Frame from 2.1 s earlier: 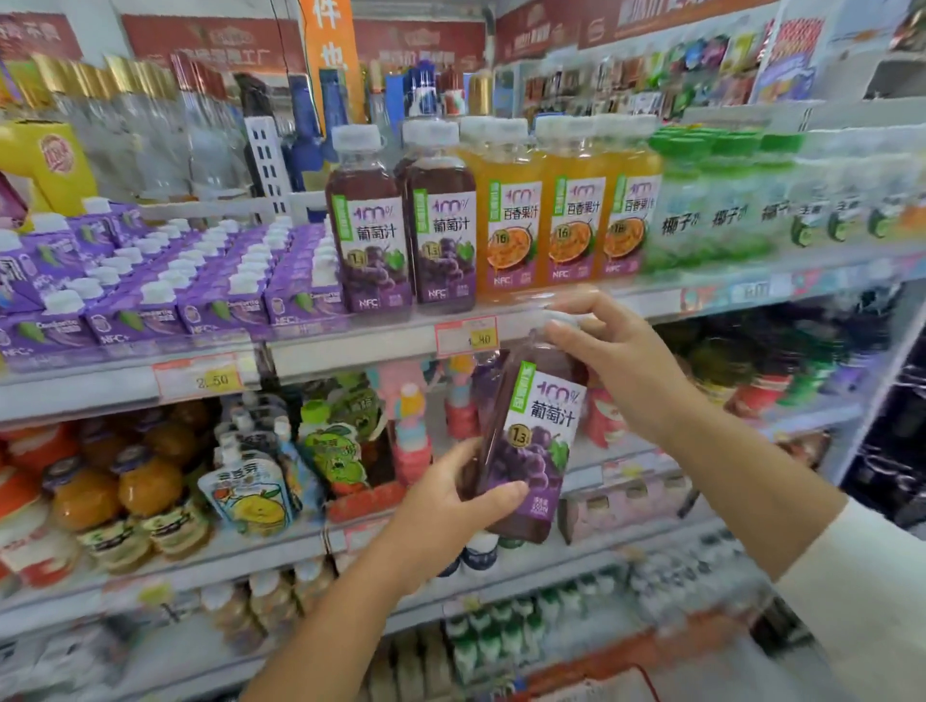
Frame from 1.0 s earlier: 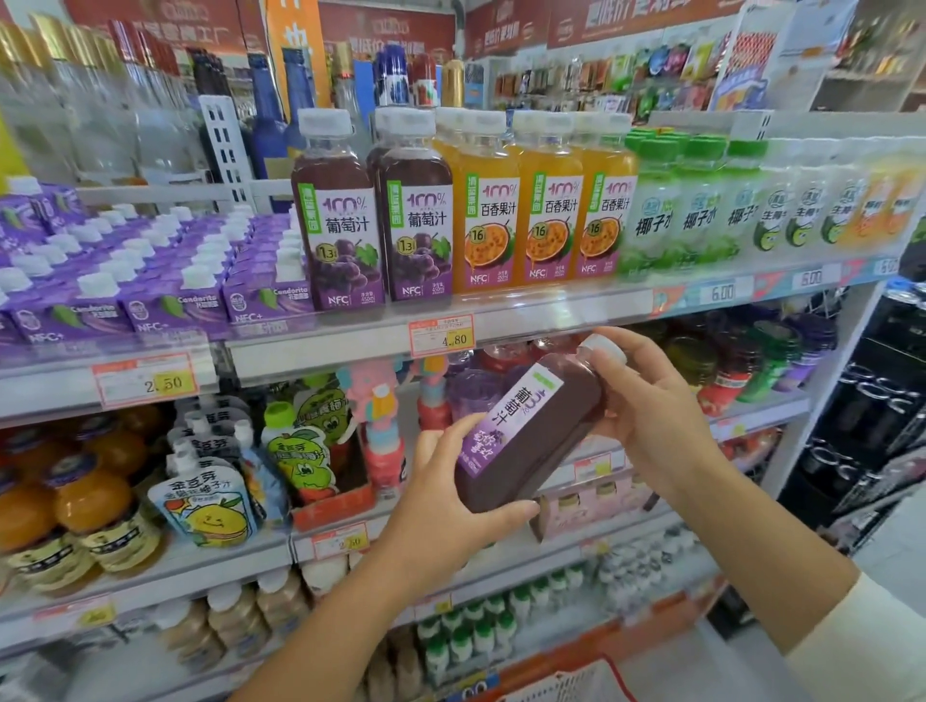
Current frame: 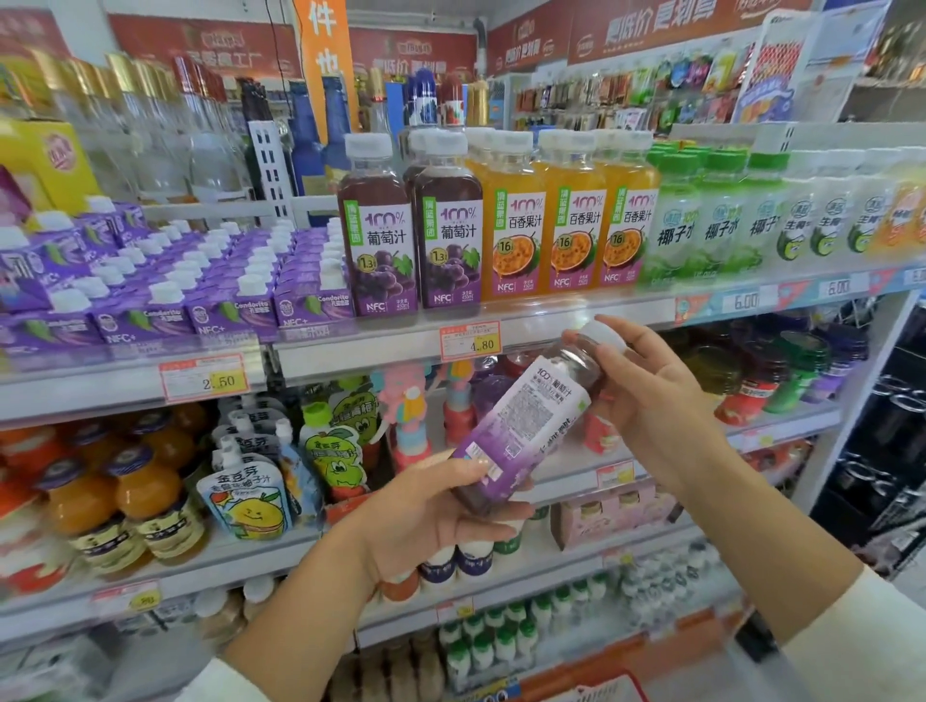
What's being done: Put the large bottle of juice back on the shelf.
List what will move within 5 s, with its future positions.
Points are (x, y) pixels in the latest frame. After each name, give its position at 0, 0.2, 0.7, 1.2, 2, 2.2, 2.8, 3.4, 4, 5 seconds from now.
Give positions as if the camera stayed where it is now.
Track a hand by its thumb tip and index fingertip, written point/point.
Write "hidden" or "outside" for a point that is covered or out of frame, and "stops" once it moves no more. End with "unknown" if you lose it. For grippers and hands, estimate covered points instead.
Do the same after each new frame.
purple grape juice bottle: (532, 417) (496, 413) (366, 359) (238, 88) (344, 188) (346, 203) (339, 164) (339, 164) hidden hidden
purple grape juice bottle: (447, 232) (447, 232) (447, 232) (447, 232) (447, 232) (447, 232) (446, 229) (460, 173) (596, 400) (613, 412)
left hand: (493, 466)/(517, 455) (495, 488)/(466, 423) (386, 443)/(325, 348) (263, 274)/(213, 189) (312, 291)/(311, 249) (313, 290)/(312, 250) (376, 223)/(345, 139) (373, 205)/(314, 115) (593, 476)/(565, 397) (613, 484)/(567, 389)
right hand: (598, 349)/(590, 325) (571, 348)/(562, 320) (426, 271)/(430, 234) outside (359, 139)/(339, 117) (367, 144)/(343, 139) (430, 153)/(419, 134) (459, 75)/(455, 35) (602, 299)/(600, 290) (673, 333)/(664, 309)

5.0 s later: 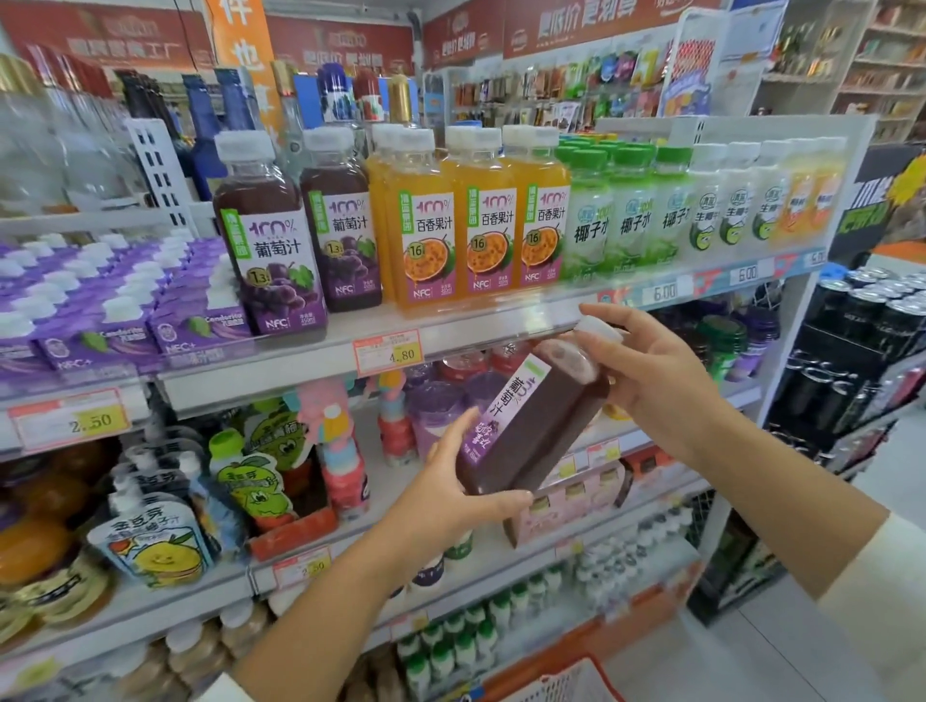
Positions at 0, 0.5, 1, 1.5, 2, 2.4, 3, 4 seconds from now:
purple grape juice bottle: (535, 417) (540, 422) (538, 428) (532, 425) (472, 360) (351, 192) (341, 222) (350, 236)
purple grape juice bottle: (342, 224) (342, 224) (342, 224) (342, 224) (342, 224) (342, 224) hidden (328, 188)
left hand: (533, 495)/(488, 398) (542, 509)/(500, 413) (530, 506)/(523, 459) (531, 519)/(500, 432) (476, 435)/(429, 352) (284, 246)/(201, 152) (286, 196)/(256, 118) (274, 142)/(264, 94)
right hand: (583, 336)/(576, 310) (584, 342)/(577, 317) (592, 342)/(579, 316) (590, 340)/(579, 316) (497, 265)/(501, 231) (320, 94)/(313, 33) (300, 132)/(297, 109) (303, 153)/(296, 149)

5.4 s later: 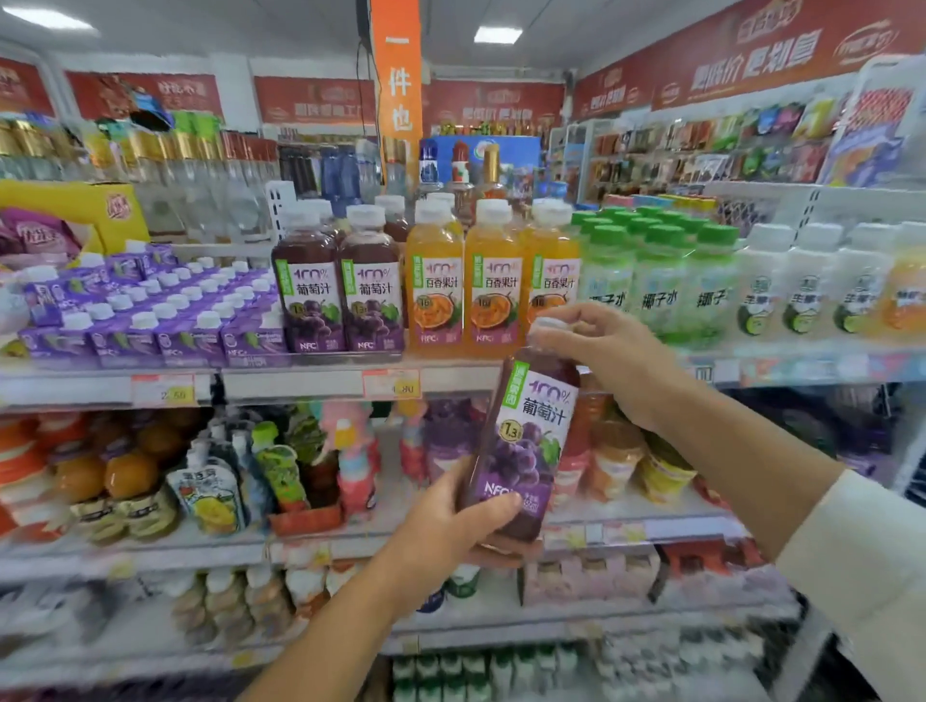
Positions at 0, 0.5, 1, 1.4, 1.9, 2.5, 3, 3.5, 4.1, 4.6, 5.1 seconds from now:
purple grape juice bottle: (525, 439) (521, 472) (519, 493) (534, 479) (543, 467) (550, 465) (527, 412) (439, 105) (381, 161) (365, 210) (390, 222)
left hand: (525, 503)/(513, 466) (519, 529)/(512, 481) (475, 563)/(500, 514) (510, 547)/(497, 449) (541, 551)/(537, 480) (528, 535)/(526, 477) (518, 492)/(497, 411) (347, 220)/(341, 183) (353, 236)/(362, 204) (357, 236)/(362, 199) (360, 220)/(374, 199)
right hand: (528, 333)/(535, 326) (547, 390)/(544, 375) (561, 414)/(559, 397) (574, 416)/(585, 407) (585, 405)/(590, 390) (612, 406)/(614, 391) (577, 351)/(588, 333) outside (377, 105)/(381, 77) (366, 206)/(365, 204) (398, 214)/(375, 199)

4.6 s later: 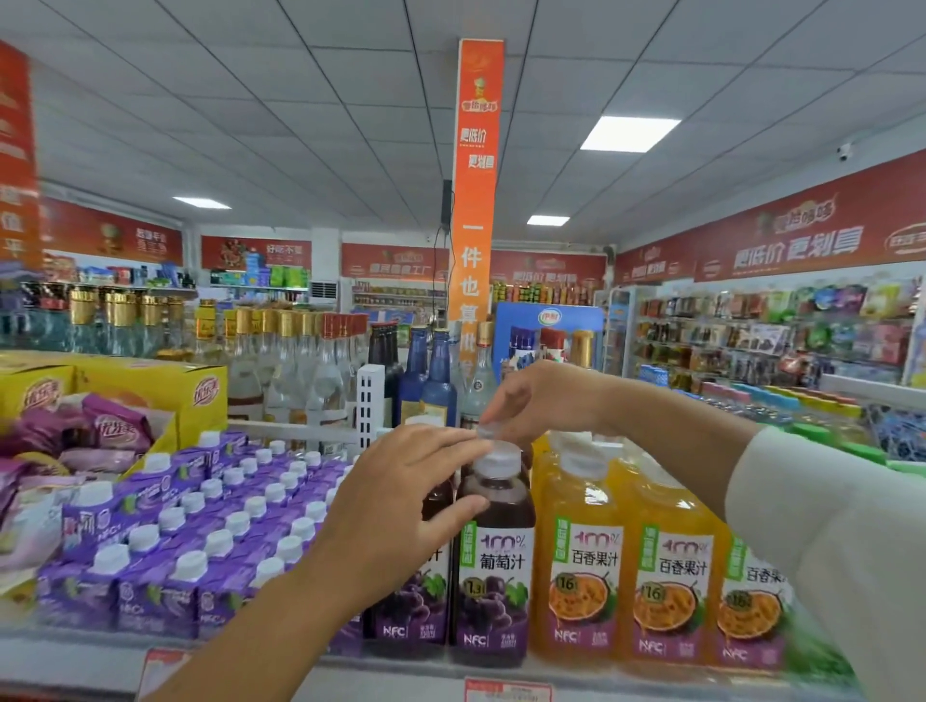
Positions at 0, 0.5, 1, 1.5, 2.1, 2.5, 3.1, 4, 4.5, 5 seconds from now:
purple grape juice bottle: hidden (515, 424) (545, 323) (677, 688) outside outside outside outside outside (646, 349)
left hand: (488, 493)/(493, 436) (504, 483)/(509, 436) (503, 480)/(504, 409) outside outside outside outside outside outside (518, 519)/(487, 428)
right hand: (488, 433)/(484, 427) (514, 431)/(485, 408) (580, 248)/(585, 221) (722, 532)/(720, 514) outside/(775, 693) outside outside outside outside (718, 226)/(704, 187)

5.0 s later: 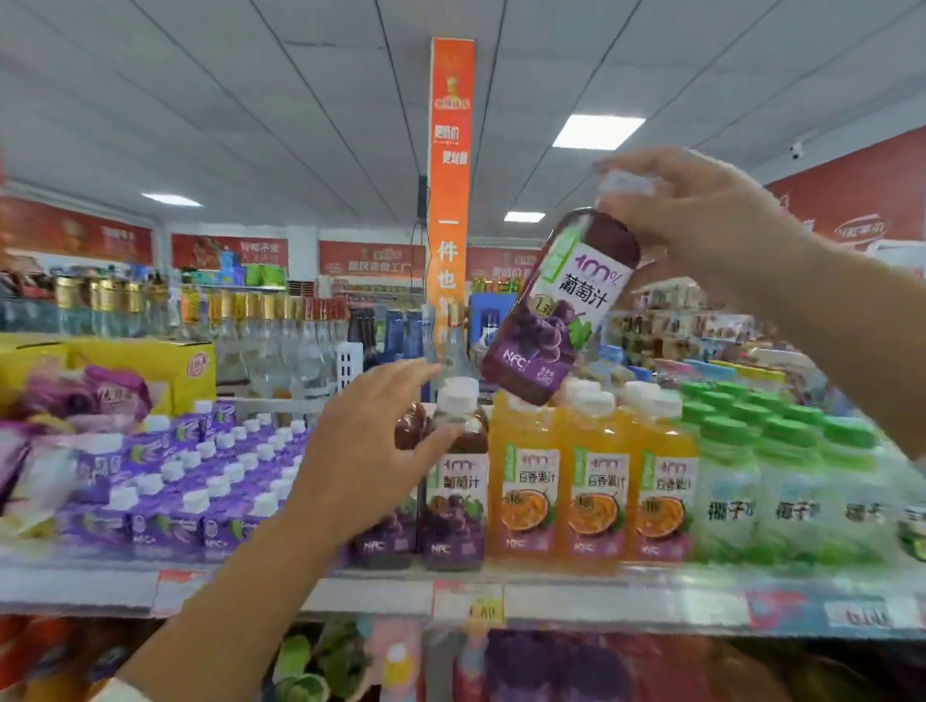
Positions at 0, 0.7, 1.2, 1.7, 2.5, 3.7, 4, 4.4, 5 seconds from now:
purple grape juice bottle: (564, 297) (466, 364) (466, 384) stops
orange passion fruit juice bottle: (525, 478) (525, 478) (525, 478) (525, 474) outside outside outside outside outside
left hand: (464, 423)/(443, 364) (456, 391)/(465, 374) (451, 393)/(461, 375) (463, 408)/(458, 380) outside outside outside outside outside
right hand: (601, 196)/(593, 168) (453, 339)/(447, 322) (461, 342)/(448, 341) (505, 419)/(503, 385) (664, 627)/(668, 615) (621, 617)/(625, 603) (643, 620)/(633, 598) (614, 598)/(622, 592) (567, 622)/(580, 616)

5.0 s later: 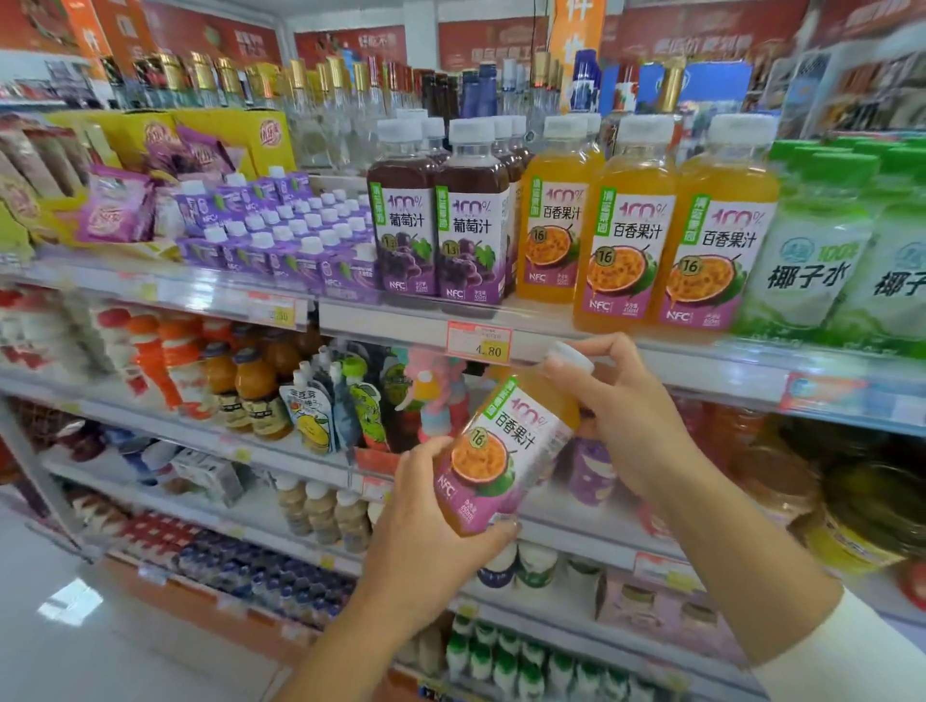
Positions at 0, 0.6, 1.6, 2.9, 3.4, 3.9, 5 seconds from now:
orange passion fruit juice bottle: (506, 441) (529, 427) (538, 195) (551, 217) stops
orange passion fruit juice bottle: (554, 214) (554, 214) hidden outside (552, 273) (509, 403) (521, 441)
left hand: (522, 524)/(463, 432) (547, 512)/(501, 443) (484, 169)/(484, 91) (556, 149)/(563, 68) (582, 412)/(550, 330) (526, 502)/(501, 423) (523, 512)/(508, 455)
right hand: (548, 358)/(567, 358) (567, 339)/(582, 326) (519, 117)/(512, 74) outside (575, 136)/(580, 109) (520, 298)/(529, 291) (562, 335)/(559, 319)

